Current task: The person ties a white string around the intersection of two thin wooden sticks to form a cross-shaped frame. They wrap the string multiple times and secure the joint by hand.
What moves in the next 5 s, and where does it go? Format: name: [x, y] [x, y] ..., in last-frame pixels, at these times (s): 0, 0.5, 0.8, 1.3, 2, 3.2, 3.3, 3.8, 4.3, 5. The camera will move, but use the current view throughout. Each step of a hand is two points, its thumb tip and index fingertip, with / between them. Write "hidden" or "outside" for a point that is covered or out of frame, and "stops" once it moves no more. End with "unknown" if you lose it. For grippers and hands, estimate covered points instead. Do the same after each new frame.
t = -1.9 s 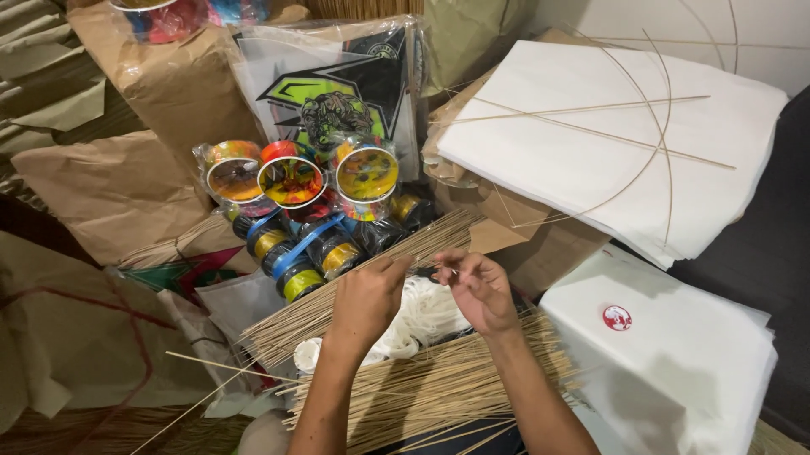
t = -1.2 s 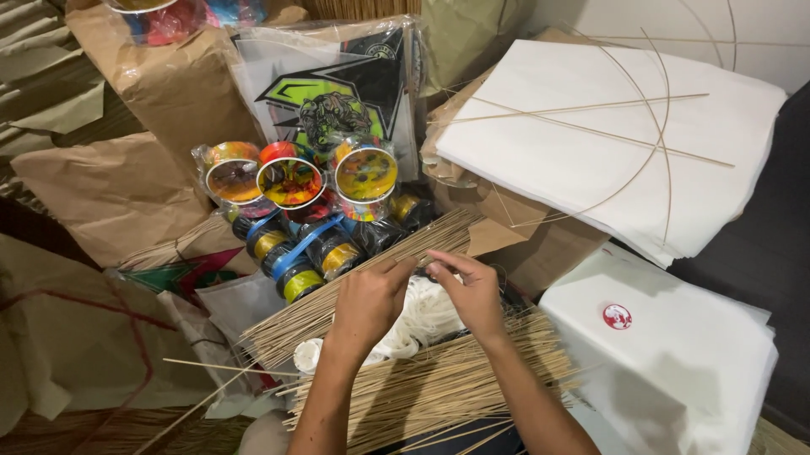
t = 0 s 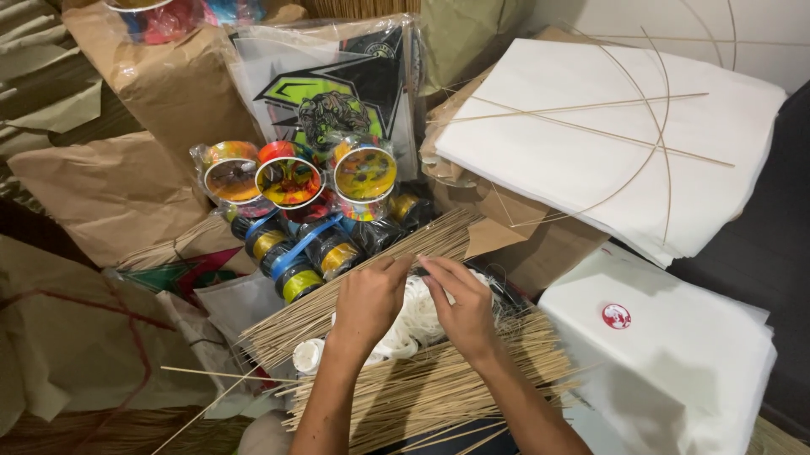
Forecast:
cross-shaped frame of thin wooden sticks: [244, 377] [246, 373] [242, 373] [243, 371] [246, 369] [247, 372] [248, 371] [249, 369] [246, 363] [240, 324]
thin white string: [419, 259] [418, 263] [420, 264] [424, 262] [427, 259] [424, 261] [424, 261] [427, 263] [431, 294] [452, 275]
left hand: [402, 269]/[413, 266] [403, 267]/[413, 263] [400, 264]/[411, 259] [402, 268]/[411, 263] [407, 274]/[419, 270] [410, 274]/[419, 269] [409, 274]/[419, 267] [408, 273]/[426, 262] [398, 267]/[419, 247] [405, 259]/[419, 257]
right hand: [427, 275]/[419, 254] [428, 281]/[415, 263] [430, 287]/[420, 272] [433, 286]/[430, 268] [435, 275]/[431, 250] [429, 286]/[417, 273] [429, 288]/[416, 277] [429, 289]/[419, 281] [438, 309]/[429, 302] [462, 289]/[458, 287]

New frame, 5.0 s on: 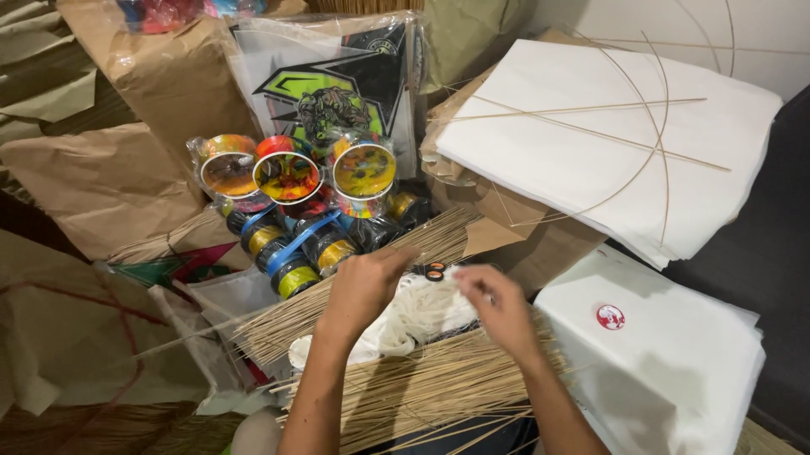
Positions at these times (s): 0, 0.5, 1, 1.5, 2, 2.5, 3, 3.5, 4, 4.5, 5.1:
cross-shaped frame of thin wooden sticks: [238, 320] [235, 313] [232, 313] [233, 311] [250, 276] [234, 247] [283, 180] [259, 189] [208, 195] [237, 217] [236, 225]
thin white string: [452, 274] [432, 260] [446, 265] [474, 242] [407, 251] [381, 302] [384, 296] [387, 307] [447, 292] [498, 232] [483, 223]
left hand: [405, 257]/[419, 255] [403, 255]/[419, 256] [401, 251]/[418, 252] [401, 273]/[421, 267] [401, 220]/[419, 213] [411, 210]/[429, 206] [384, 209]/[341, 167] [296, 241]/[311, 226] [242, 254]/[260, 235] [246, 278]/[268, 261] [243, 286]/[267, 269]
right hand: [462, 288]/[457, 286] [437, 265]/[430, 259] [452, 272]/[449, 271] [481, 235]/[476, 235] [402, 276]/[398, 254] [371, 316]/[366, 293] [376, 310]/[371, 301] [387, 319]/[377, 312] [450, 292]/[441, 292] [518, 228]/[504, 229] [500, 220]/[490, 225]

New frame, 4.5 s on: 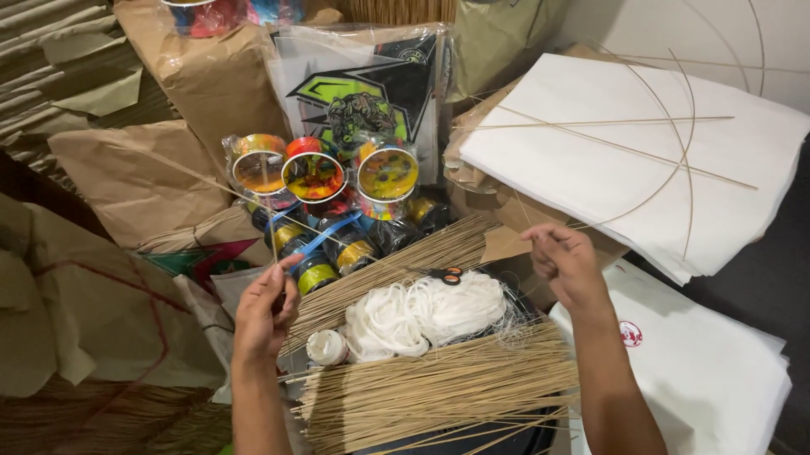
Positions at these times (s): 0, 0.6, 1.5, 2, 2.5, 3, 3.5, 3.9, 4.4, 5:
cross-shaped frame of thin wooden sticks: [270, 210] [268, 218] [288, 182] [315, 120] [384, 88] [358, 125] [360, 159] [360, 168] [356, 207] [360, 251]
thin white string: [519, 238] [506, 228] [380, 313] [454, 345] [407, 352] [392, 351] [375, 334] [372, 321] [353, 301] [396, 273]
left hand: [274, 269]/[295, 254] [271, 275]/[294, 261] [299, 240]/[314, 216] [446, 387]/[459, 352] [360, 349]/[373, 353] [329, 357]/[333, 363] [284, 317]/[289, 315] [261, 282]/[267, 278] [306, 252]/[310, 249] [379, 256]/[380, 261]
right hand: [539, 235]/[525, 236] [523, 225]/[513, 229] [379, 325]/[369, 322] [399, 277]/[393, 280] [439, 249]/[432, 248] [437, 261]/[431, 266] [446, 293]/[435, 289] [449, 299]/[438, 296] [419, 330]/[410, 331] [425, 282]/[409, 274]

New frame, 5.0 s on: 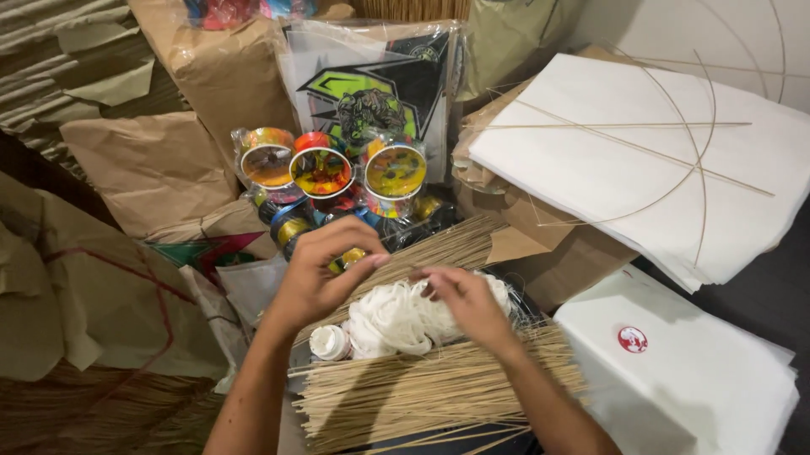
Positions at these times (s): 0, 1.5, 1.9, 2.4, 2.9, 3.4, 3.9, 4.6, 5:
cross-shaped frame of thin wooden sticks: [367, 249] [310, 265] [312, 276] [296, 240] [287, 218] [291, 220] [288, 221] [368, 215] [375, 220]
thin white string: [402, 273] [431, 289] [432, 285] [459, 251] [495, 226] [478, 224] [478, 224] [372, 208] [378, 211]
left hand: [386, 256]/[387, 260] [303, 266]/[304, 260] [311, 276]/[313, 275] [296, 234]/[299, 229] [294, 228]/[292, 222] [299, 226]/[300, 223] [295, 227]/[296, 223] [374, 233]/[372, 225] [381, 233]/[372, 217]
right hand: [431, 283]/[415, 273] [436, 260]/[435, 253] [434, 261]/[433, 252] [454, 230]/[456, 221] [502, 160]/[503, 158] [483, 169]/[480, 167] [488, 170]/[484, 170] [367, 206]/[368, 198] [379, 206]/[374, 206]

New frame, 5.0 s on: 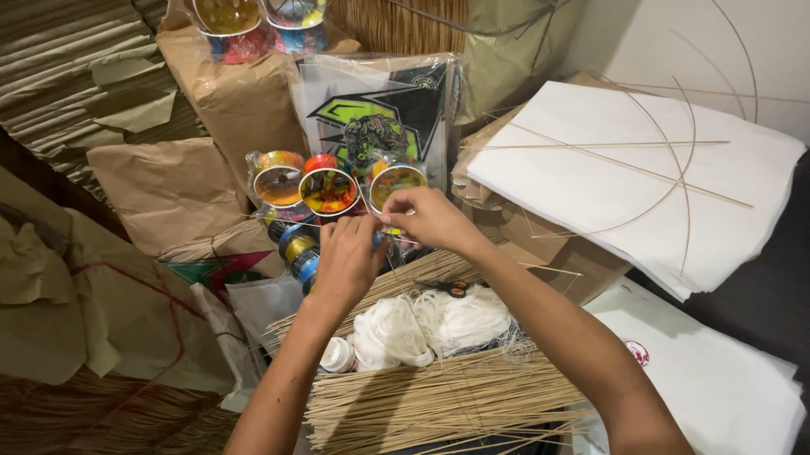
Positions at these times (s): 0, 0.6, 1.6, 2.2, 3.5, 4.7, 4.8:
cross-shaped frame of thin wooden sticks: [382, 234] [393, 213] [393, 180] [416, 97] [400, 256] [470, 280] [471, 279]
thin white string: [385, 225] [408, 232] [400, 202] [414, 129] [413, 293] [353, 261] [350, 263]
left hand: [388, 246]/[379, 232] [306, 213]/[304, 169] [400, 213]/[401, 198] [407, 130]/[416, 124] [413, 279]/[423, 276] [341, 262]/[342, 258] [343, 271]/[344, 264]
right hand: [386, 220]/[381, 220] [399, 213]/[398, 213] [393, 177]/[392, 179] [421, 85]/[419, 86] [375, 222]/[374, 220] [368, 263]/[370, 263] [360, 266]/[363, 265]

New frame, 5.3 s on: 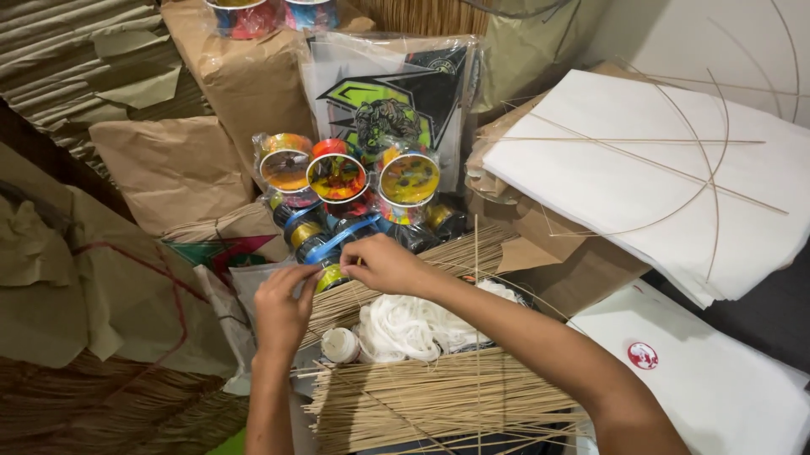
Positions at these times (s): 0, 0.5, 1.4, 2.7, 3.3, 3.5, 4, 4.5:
cross-shaped frame of thin wooden sticks: [477, 272] [453, 278] [466, 275] [461, 270] [469, 273] stops
thin white string: [332, 268] [307, 290] [315, 310] [303, 312] [312, 311] [314, 311] [310, 313] [311, 304]
left hand: [320, 274]/[322, 271] [303, 289]/[306, 287] [313, 318]/[312, 310] [304, 319]/[303, 312] [309, 319]/[307, 314] [309, 321]/[307, 315] [309, 320]/[306, 310] [298, 312]/[305, 305]
right hand: [343, 272]/[347, 272] [328, 292]/[320, 288] [316, 305]/[323, 309] [321, 314]/[320, 314] [317, 304]/[320, 311] [321, 306]/[324, 311] [313, 314]/[316, 313] [314, 314]/[317, 314]

